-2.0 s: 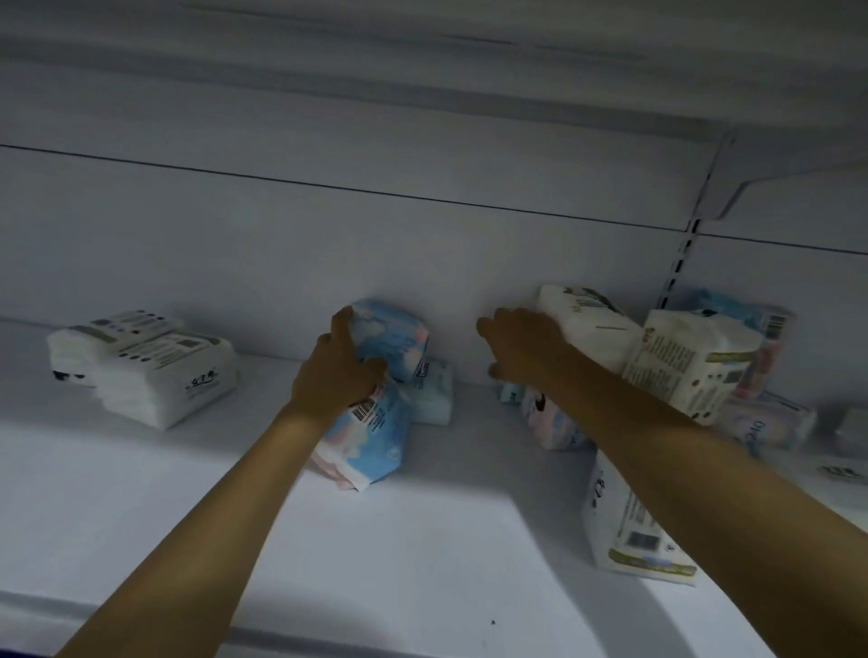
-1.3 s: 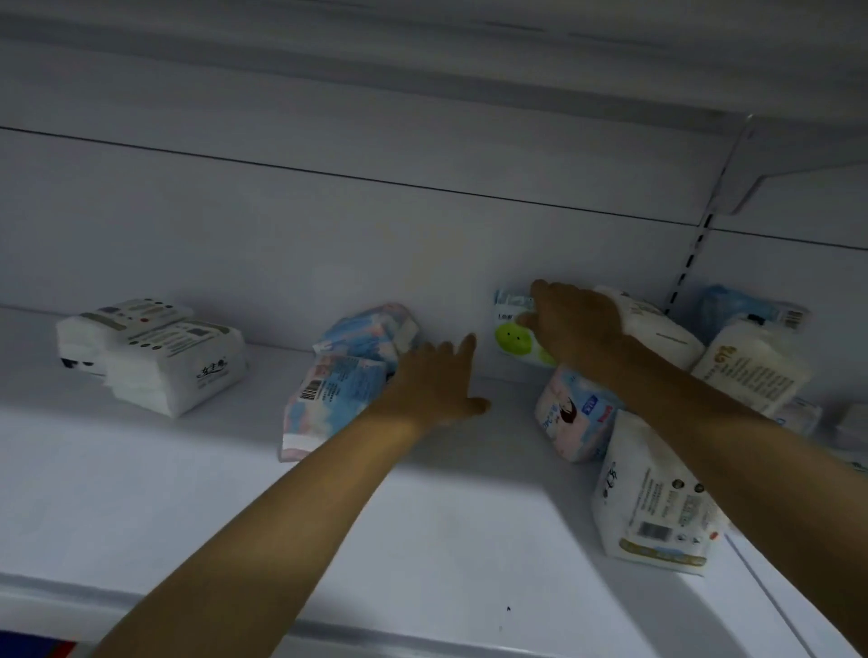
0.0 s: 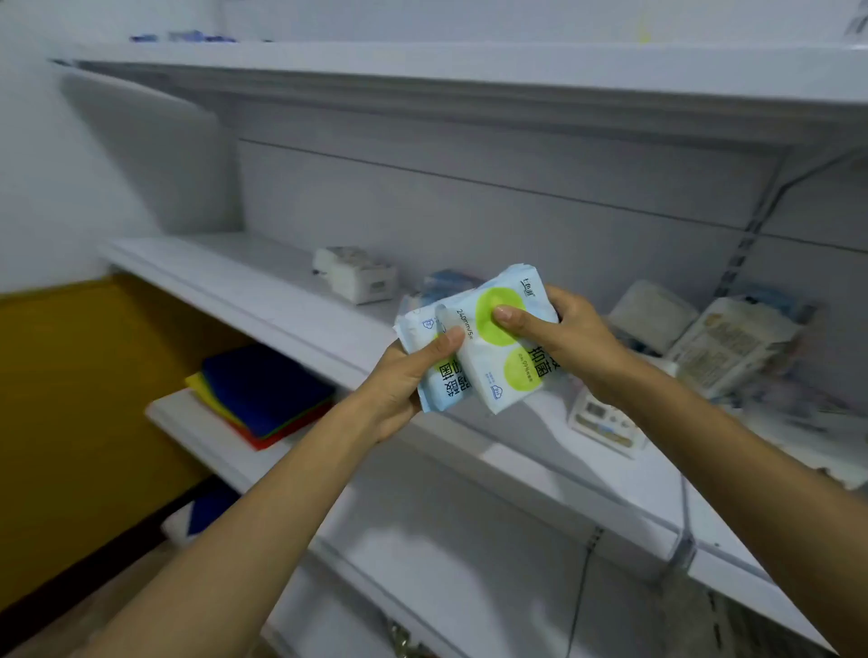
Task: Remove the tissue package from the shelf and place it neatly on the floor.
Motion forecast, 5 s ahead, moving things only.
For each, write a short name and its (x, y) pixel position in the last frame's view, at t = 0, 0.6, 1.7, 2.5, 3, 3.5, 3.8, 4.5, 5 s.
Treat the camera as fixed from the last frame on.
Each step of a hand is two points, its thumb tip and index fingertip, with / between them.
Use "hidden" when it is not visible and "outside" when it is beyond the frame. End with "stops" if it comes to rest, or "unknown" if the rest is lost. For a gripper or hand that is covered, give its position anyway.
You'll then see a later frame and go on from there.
light blue tissue pack with green circles: (434, 355) (142, 483) outside outside outside outside outside stops
light blue tissue pack with green circles: (505, 335) (300, 422) outside outside outside outside outside outside outside
left hand: (470, 334)/(471, 324) (119, 495)/(133, 454) outside outside outside outside outside outside outside
right hand: (496, 309)/(497, 305) (287, 383)/(306, 384) outside outside outside outside outside outside outside

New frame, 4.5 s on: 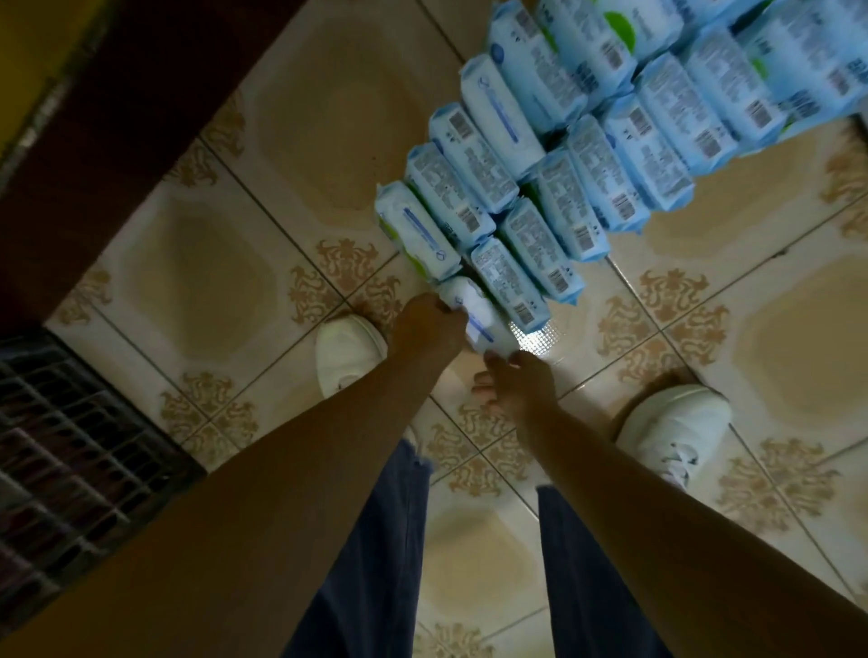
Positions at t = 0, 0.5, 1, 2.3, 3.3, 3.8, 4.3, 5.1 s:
left hand: (463, 307)/(456, 321) (466, 319)/(458, 300) (614, 242)/outside unknown
right hand: (485, 351)/(486, 363) (511, 340)/(516, 350) (735, 305)/(856, 15) unknown

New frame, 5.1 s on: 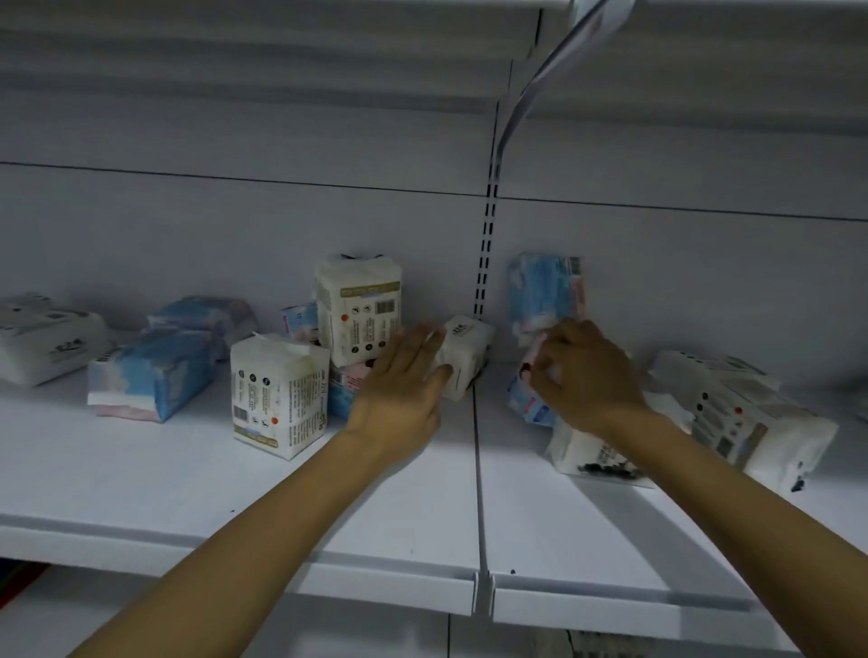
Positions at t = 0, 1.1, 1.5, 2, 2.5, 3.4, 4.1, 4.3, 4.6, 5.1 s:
pink and blue tissue pack: (540, 369) (569, 375) (479, 317) outside outside outside outside outside outside outside
pink and blue tissue pack: (545, 292) (525, 361) stops
left hand: (419, 409)/(435, 379) (592, 411)/(542, 356) (518, 355)/(397, 275) outside outside outside outside outside outside outside
right hand: (531, 365)/(543, 359) (591, 355)/(588, 344) (500, 297)/(493, 278) outside outside outside outside outside outside outside

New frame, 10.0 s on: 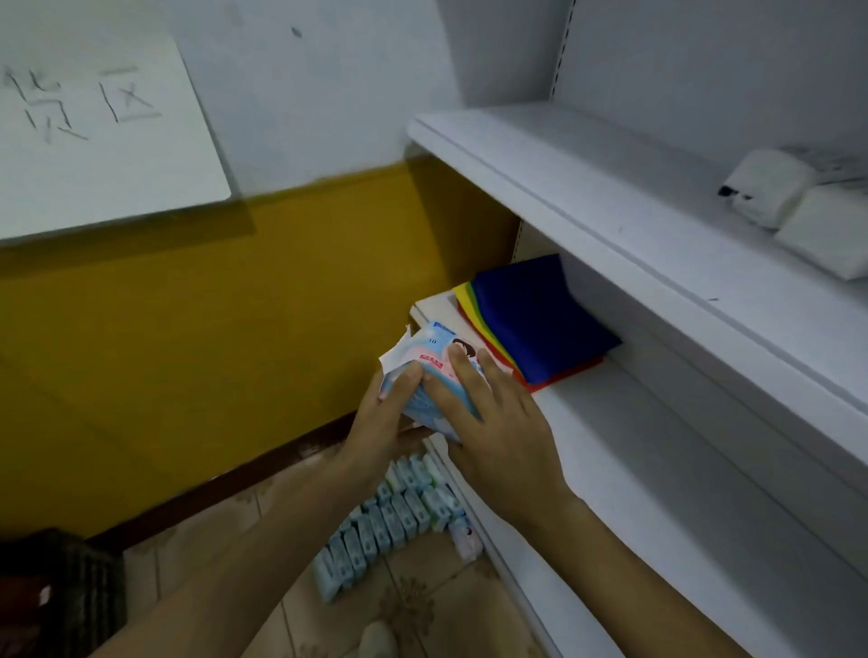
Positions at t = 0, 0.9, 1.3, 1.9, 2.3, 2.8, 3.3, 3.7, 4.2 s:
pink and blue tissue pack: (431, 374) (420, 525) (438, 548) (440, 551) (440, 551) (440, 551) (440, 551) (440, 551) hidden
left hand: (428, 364)/(424, 358) (411, 513)/(395, 513) (433, 559)/(424, 558) (426, 561)/(416, 533) (399, 490)/(390, 445) (433, 477)/(431, 408) outside/(747, 619) outside outside
right hand: (433, 428)/(437, 364) (425, 533)/(429, 534) (440, 558)/(441, 564) (438, 549)/(453, 549) (409, 496)/(421, 461) (462, 468)/(478, 404) outside outside outside

